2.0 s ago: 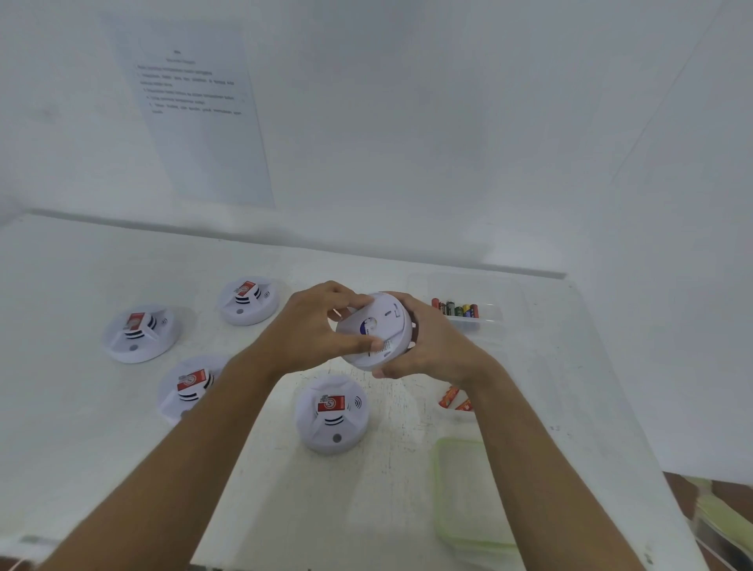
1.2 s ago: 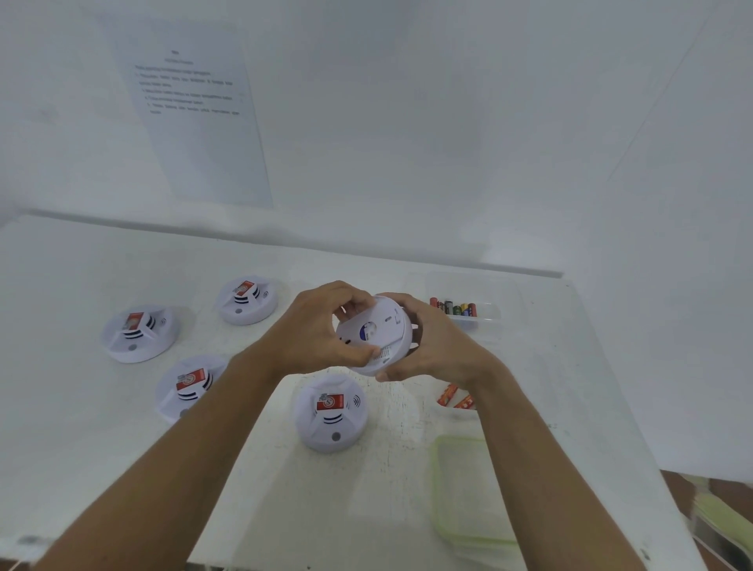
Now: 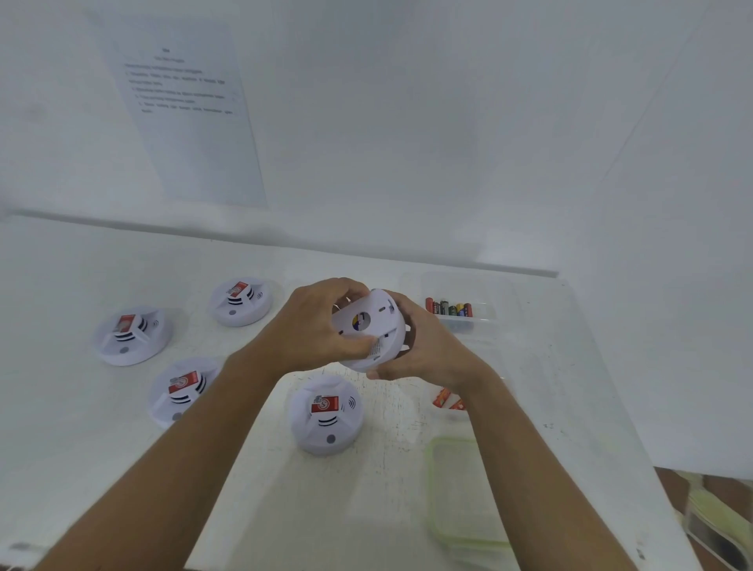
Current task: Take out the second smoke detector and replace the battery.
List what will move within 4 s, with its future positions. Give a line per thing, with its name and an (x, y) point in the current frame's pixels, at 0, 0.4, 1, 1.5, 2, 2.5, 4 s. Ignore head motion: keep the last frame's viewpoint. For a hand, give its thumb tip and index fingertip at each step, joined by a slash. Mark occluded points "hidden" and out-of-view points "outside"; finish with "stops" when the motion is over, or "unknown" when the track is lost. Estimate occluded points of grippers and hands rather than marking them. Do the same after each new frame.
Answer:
white round smoke detector: (376, 332) (375, 331) (374, 334) (373, 333) (381, 336) (376, 331) (366, 292)
white plastic mounting plate: (362, 321) (351, 319) (339, 301) (331, 316) (351, 329) (367, 324) hidden
left hand: (376, 341)/(370, 292) (369, 338)/(360, 280) (350, 304)/(321, 293) (348, 312)/(345, 289) (357, 352)/(358, 301) (377, 343)/(368, 292) (343, 300)/(341, 280)
right hand: (371, 375)/(369, 301) (371, 374)/(370, 299) (372, 375)/(374, 301) (370, 378)/(370, 304) (376, 381)/(375, 304) (376, 376)/(374, 297) (398, 299)/(378, 298)

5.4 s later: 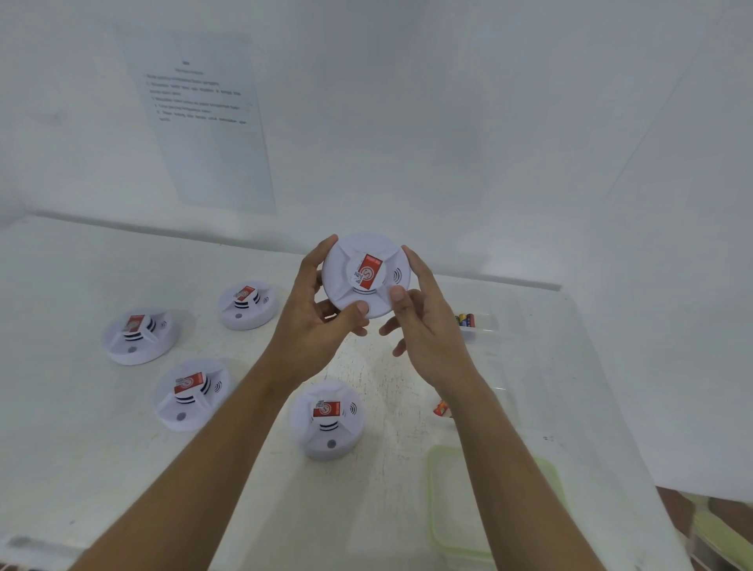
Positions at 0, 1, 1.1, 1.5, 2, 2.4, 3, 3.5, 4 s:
white round smoke detector: (366, 274) (376, 303) (373, 310) (360, 316) (352, 315) (352, 307) stops
left hand: (365, 303)/(338, 242) (346, 311)/(346, 277) (342, 315)/(346, 284) (327, 322)/(334, 292) (320, 318)/(325, 289) (321, 310)/(323, 279) (319, 303)/(320, 272) (316, 305)/(318, 274) (320, 300)/(322, 275)
right hand: (389, 284)/(401, 246) (408, 300)/(402, 271) (403, 307)/(398, 279) (385, 313)/(384, 286) (379, 311)/(374, 286) (378, 304)/(373, 279) (373, 296)/(369, 276) (372, 300)/(370, 277) (376, 309)/(375, 291)

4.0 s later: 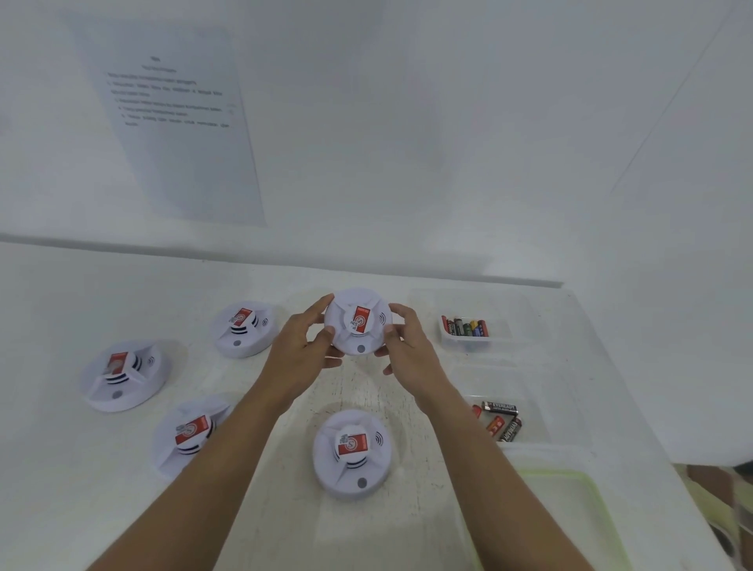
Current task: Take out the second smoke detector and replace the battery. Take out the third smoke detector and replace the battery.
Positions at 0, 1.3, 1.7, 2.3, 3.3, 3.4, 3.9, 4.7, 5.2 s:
white round smoke detector: (193, 434) (193, 434) (193, 434) (192, 439) (392, 411) (420, 418) (501, 484) (480, 527) (464, 479)
white plastic mounting plate: hidden hidden hidden hidden (393, 413) (422, 420) (516, 497) (493, 546) (345, 502)
left hand: (331, 321)/(330, 293) (315, 319)/(313, 301) (181, 402)/(187, 383) (127, 479)/(124, 467) (348, 429)/(356, 403) (385, 440)/(384, 405) (507, 538)/(464, 454) outside/(442, 508) (359, 516)/(317, 486)
right hand: (391, 326)/(387, 306) (366, 324)/(364, 300) (238, 387)/(224, 354) (190, 485)/(193, 392) (390, 464)/(387, 373) (420, 483)/(410, 385) (520, 555)/(478, 417) outside/(459, 469) (474, 548)/(456, 435)

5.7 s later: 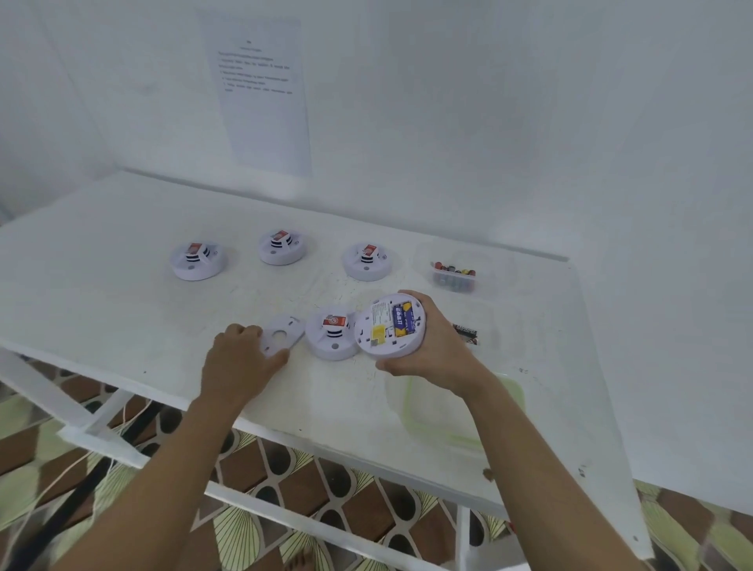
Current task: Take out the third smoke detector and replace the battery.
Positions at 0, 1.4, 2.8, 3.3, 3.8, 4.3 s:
white round smoke detector: (389, 326) (321, 261) (343, 261) (438, 267) (529, 282) (533, 292)
blue and yellow battery: (407, 318) (317, 281) (332, 275) (417, 272) (448, 328) hidden
blue and yellow battery: (399, 319) (321, 273) (337, 270) (427, 270) (510, 280) (512, 296)
left hand: (286, 353)/(257, 336) (304, 255)/(298, 249) (334, 249)/(331, 257) (416, 252)/(411, 247) (456, 321)/(461, 318) (498, 309)/(513, 294)
right hand: (381, 368)/(394, 301) (340, 261)/(352, 259) (358, 243)/(355, 234) (453, 248)/(448, 238) (549, 266)/(545, 255) (546, 274)/(539, 261)

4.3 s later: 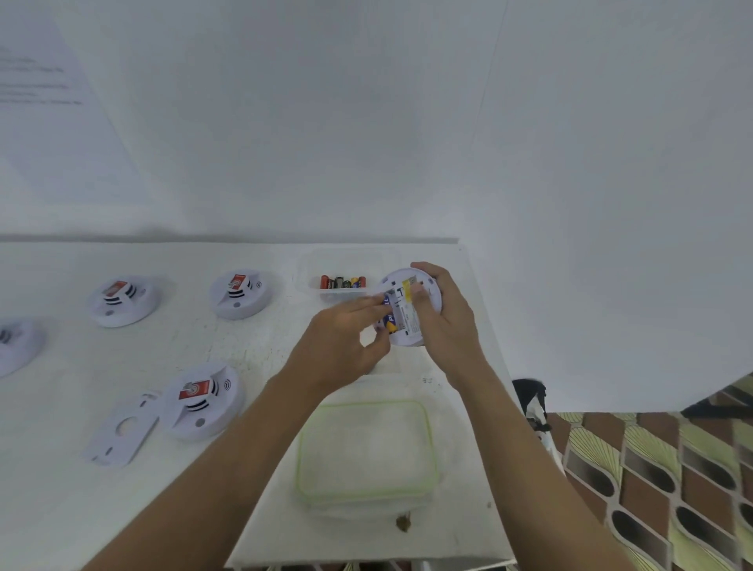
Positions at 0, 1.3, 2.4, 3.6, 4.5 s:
white round smoke detector: (408, 306) (428, 305) (414, 268) (425, 261) (420, 255)
blue and yellow battery: (389, 313) (366, 320) (331, 364) stops
red battery: hidden hidden (363, 282) (413, 259) (406, 251)
left hand: (380, 330)/(392, 309) (359, 297)/(367, 299) (366, 270)/(360, 267) (419, 249)/(411, 251) (408, 248)/(399, 237)
right hand: (419, 280)/(411, 266) (444, 280)/(434, 267) (429, 246)/(424, 235) (440, 242)/(433, 233) (439, 233)/(430, 224)

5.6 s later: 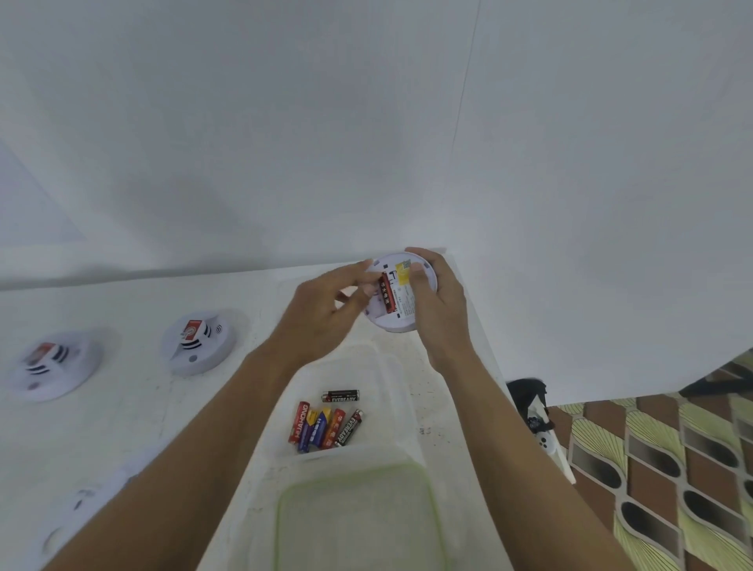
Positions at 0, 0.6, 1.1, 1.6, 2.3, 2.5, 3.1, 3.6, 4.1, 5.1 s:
white round smoke detector: (399, 291) (385, 296) (385, 298) (390, 307) (397, 325) (388, 322) (307, 354) (153, 431) (131, 459) (62, 502)
white plastic mounting plate: (61, 532) (61, 532) (61, 532) (61, 532) (61, 532) (61, 532) (61, 532) (82, 515) (102, 499) (95, 446)
red battery: (387, 293) (375, 297) (375, 301) (380, 309) (384, 325) (373, 324) (291, 359) (132, 435) (110, 459) (28, 489)
red battery: hidden hidden (299, 298) (353, 301) (381, 338) (372, 341) (272, 383) (67, 479) (33, 507) outside
left hand: (368, 286)/(380, 274) (284, 313)/(287, 305) (308, 320)/(300, 289) (353, 300)/(340, 280) (384, 350)/(383, 334) (375, 347)/(372, 326) (282, 373)/(278, 340) (73, 454)/(83, 410) (95, 549)/(38, 471) (0, 486)/outside
right hand: (417, 264)/(404, 252) (405, 267)/(393, 257) (404, 272)/(392, 261) (411, 281)/(400, 268) (418, 293)/(403, 281) (410, 290)/(393, 278) (320, 325)/(307, 302) (154, 511)/(157, 385) (123, 538)/(141, 417) outside/(73, 450)

